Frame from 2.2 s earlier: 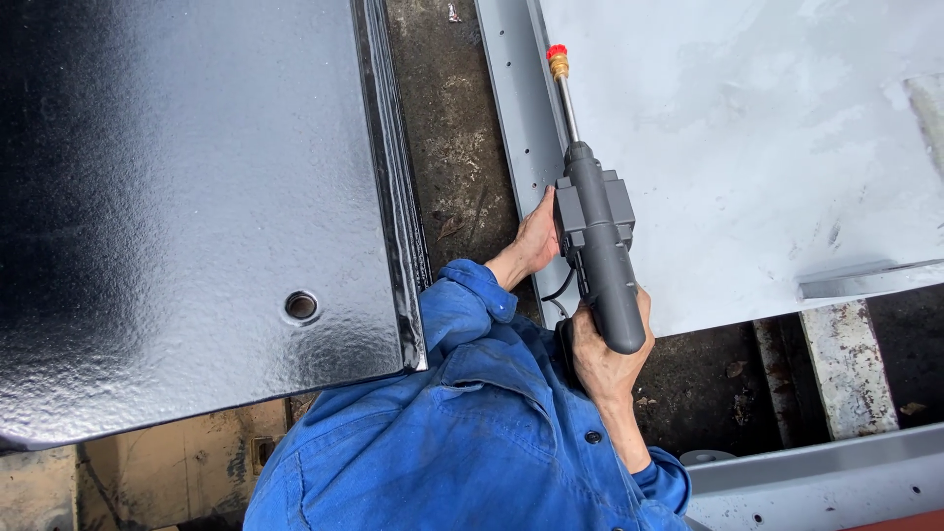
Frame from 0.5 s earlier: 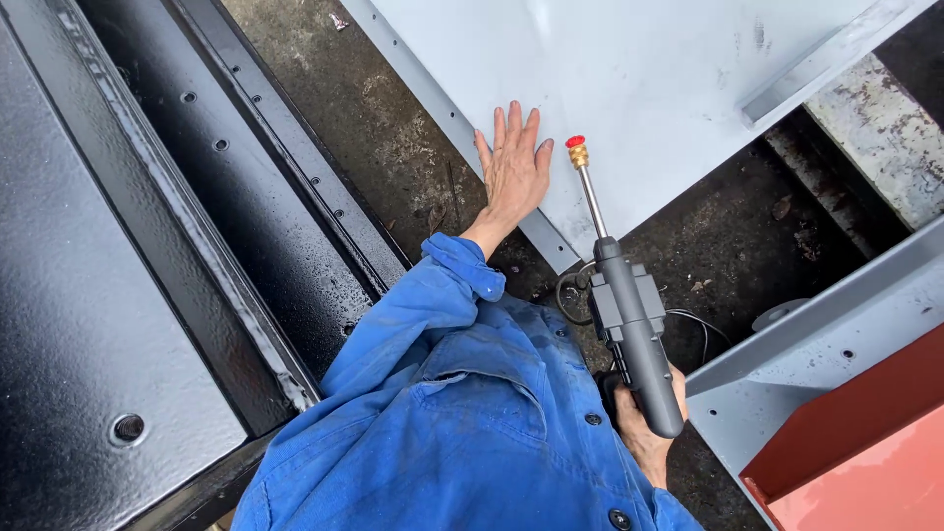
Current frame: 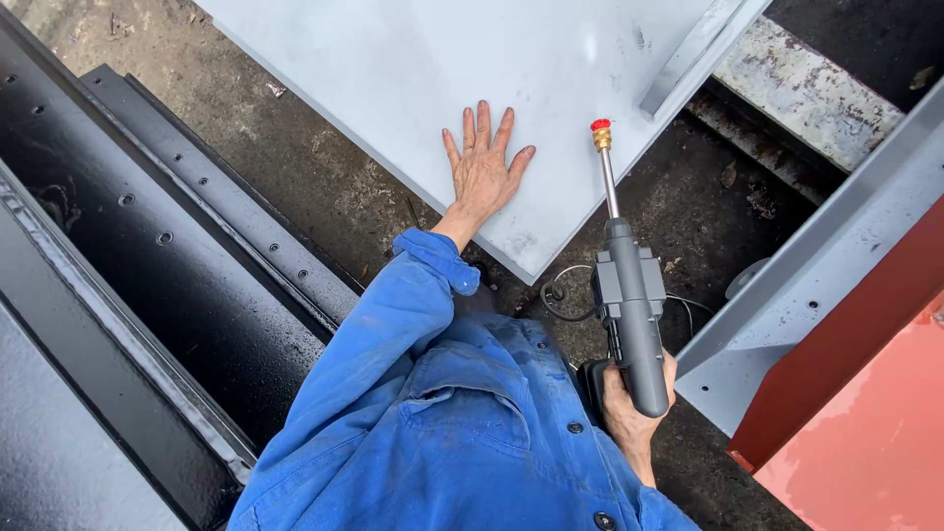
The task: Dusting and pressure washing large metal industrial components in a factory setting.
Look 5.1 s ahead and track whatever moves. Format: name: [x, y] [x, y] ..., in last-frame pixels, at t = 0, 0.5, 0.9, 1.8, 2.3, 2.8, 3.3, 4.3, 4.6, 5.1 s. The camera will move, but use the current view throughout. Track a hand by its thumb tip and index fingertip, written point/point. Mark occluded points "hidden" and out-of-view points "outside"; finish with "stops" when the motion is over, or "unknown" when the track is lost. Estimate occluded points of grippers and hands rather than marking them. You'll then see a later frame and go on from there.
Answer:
gray cordless pressure washer gun: [630, 295] [631, 266] [601, 236] [522, 174] [481, 109] [433, 60] [385, 44] outside [328, 29] outside
left hand: [530, 150]/[508, 111] [527, 120]/[507, 77] [511, 118]/[493, 75] [405, 69]/[368, 41] [401, 70]/[366, 43] [400, 72]/[365, 44] [397, 91]/[365, 45] [398, 72]/[364, 46] [398, 88]/[361, 45] [400, 73]/[364, 46]
right hand: [616, 365]/[646, 343] [602, 336]/[638, 318] [591, 307]/[622, 287] [532, 254]/[559, 218] [486, 197]/[510, 159] [439, 151]/[457, 116] [410, 123]/[422, 87] [375, 79]/[388, 41] [365, 108]/[370, 63] [403, 83]/[423, 43]

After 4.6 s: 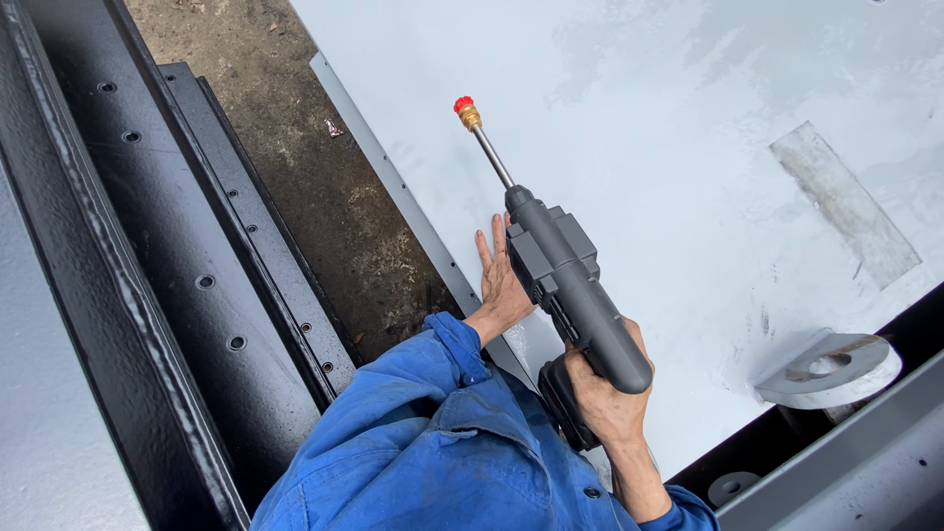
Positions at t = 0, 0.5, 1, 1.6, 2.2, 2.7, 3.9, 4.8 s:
gray cordless pressure washer gun: [556, 261] [641, 253] [656, 281] [670, 293] [663, 327] [739, 431] outside outside
left hand: [544, 273]/[525, 224] [553, 264]/[525, 224] [553, 265]/[525, 225] [553, 265]/[526, 226] [553, 265]/[527, 225] [594, 301]/[572, 260] [646, 334]/[647, 302] [638, 330]/[642, 301]
right hand: [570, 352]/[592, 315] [616, 344]/[651, 321] [627, 369]/[663, 346] [634, 381]/[672, 361] [636, 418]/[670, 402] outside/[769, 514] outside outside

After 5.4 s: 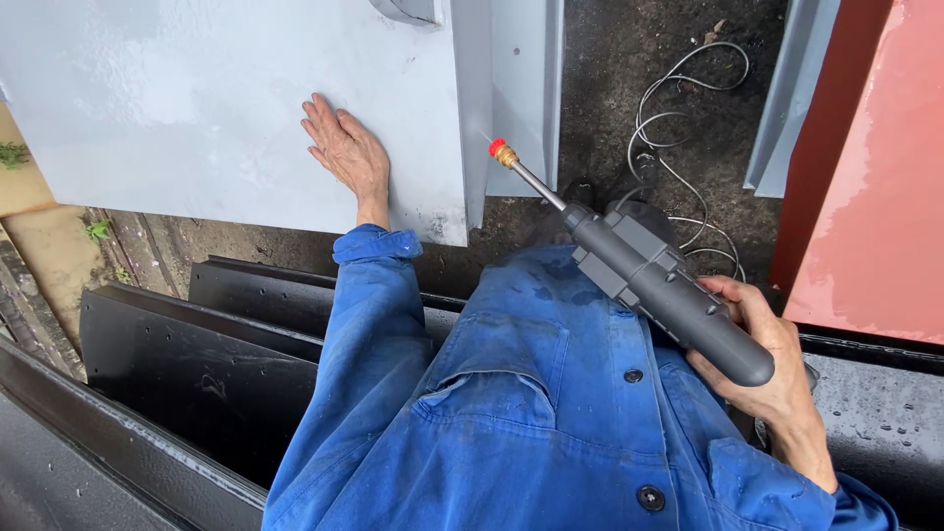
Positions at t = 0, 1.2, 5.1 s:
gray cordless pressure washer gun: [631, 263] outside hidden
left hand: [343, 115]/[318, 96] [342, 111]/[309, 95] [336, 15]/[375, 31]
right hand: [694, 355]/[708, 281] outside outside

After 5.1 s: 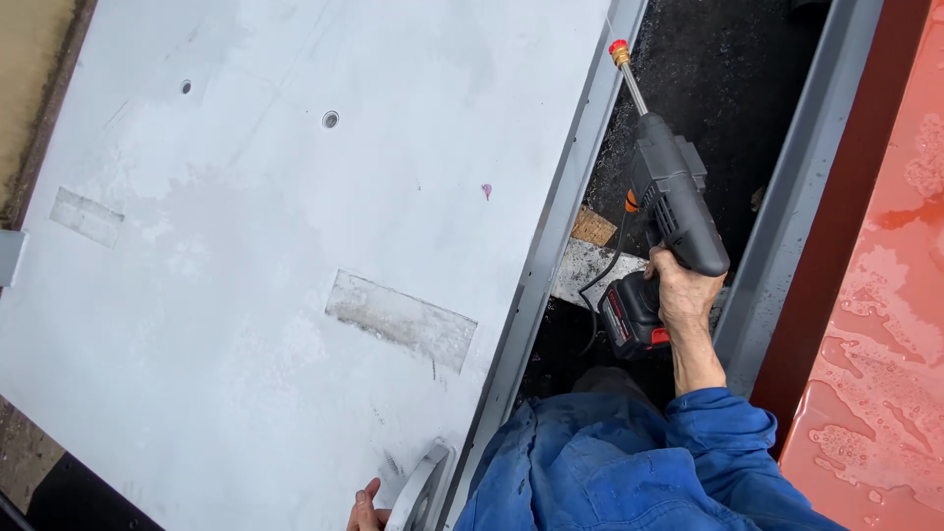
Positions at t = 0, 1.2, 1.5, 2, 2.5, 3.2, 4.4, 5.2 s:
gray cordless pressure washer gun: [671, 180] [670, 169] [633, 201] [571, 269] [630, 208] [533, 240] [431, 302] [451, 290]
left hand: [357, 494]/[378, 486] [347, 497]/[386, 504] [356, 484]/[368, 475] [372, 473]/[379, 462] stops
right hand: [657, 255]/[671, 223] [671, 239]/[681, 214] [656, 270]/[660, 241] [603, 332]/[606, 320] [637, 275]/[646, 266] [574, 302]/[573, 300] [495, 342]/[483, 314] [504, 339]/[503, 304]

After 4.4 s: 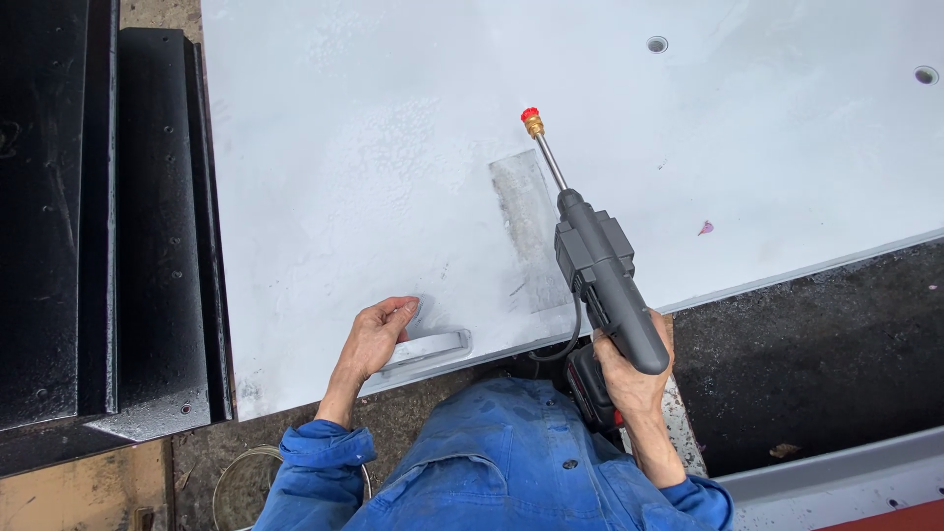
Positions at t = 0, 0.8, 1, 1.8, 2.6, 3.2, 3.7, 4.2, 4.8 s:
gray cordless pressure washer gun: [596, 260] [620, 269] [656, 270] [632, 270] [741, 323] [836, 354] outside outside outside
left hand: [412, 307]/[417, 307] [415, 308]/[420, 309] [417, 308]/[420, 310] [416, 310]/[419, 311] [510, 297]/[497, 262] [563, 258]/[569, 212] [560, 257]/[566, 212] [551, 263]/[557, 217] [846, 204]/[817, 167]
right hand: [602, 335]/[620, 309] [611, 340]/[641, 320] [626, 341]/[661, 323] [612, 342]/[656, 318] [694, 382]/[740, 376] [762, 393]/[817, 401] [861, 386]/[909, 390] outside outside

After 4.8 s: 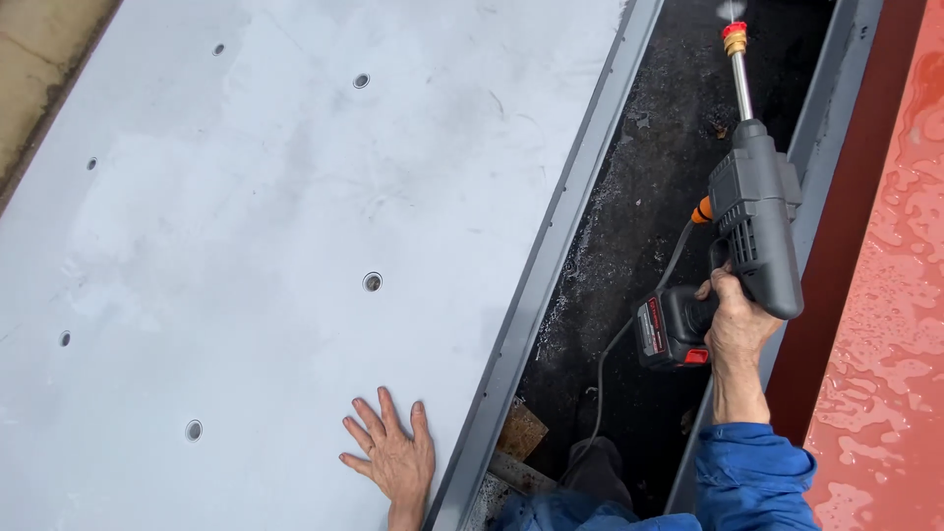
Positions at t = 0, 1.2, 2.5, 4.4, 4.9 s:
gray cordless pressure washer gun: [754, 198] [609, 206] [586, 136] hidden [539, 110]
left hand: [420, 409]/[381, 394] [418, 387]/[383, 372] [444, 290]/[410, 299] [452, 249]/[426, 261] [460, 255]/[434, 266]
right hand: [721, 275]/[740, 248] [635, 259]/[641, 254] [652, 161]/[634, 130] unknown

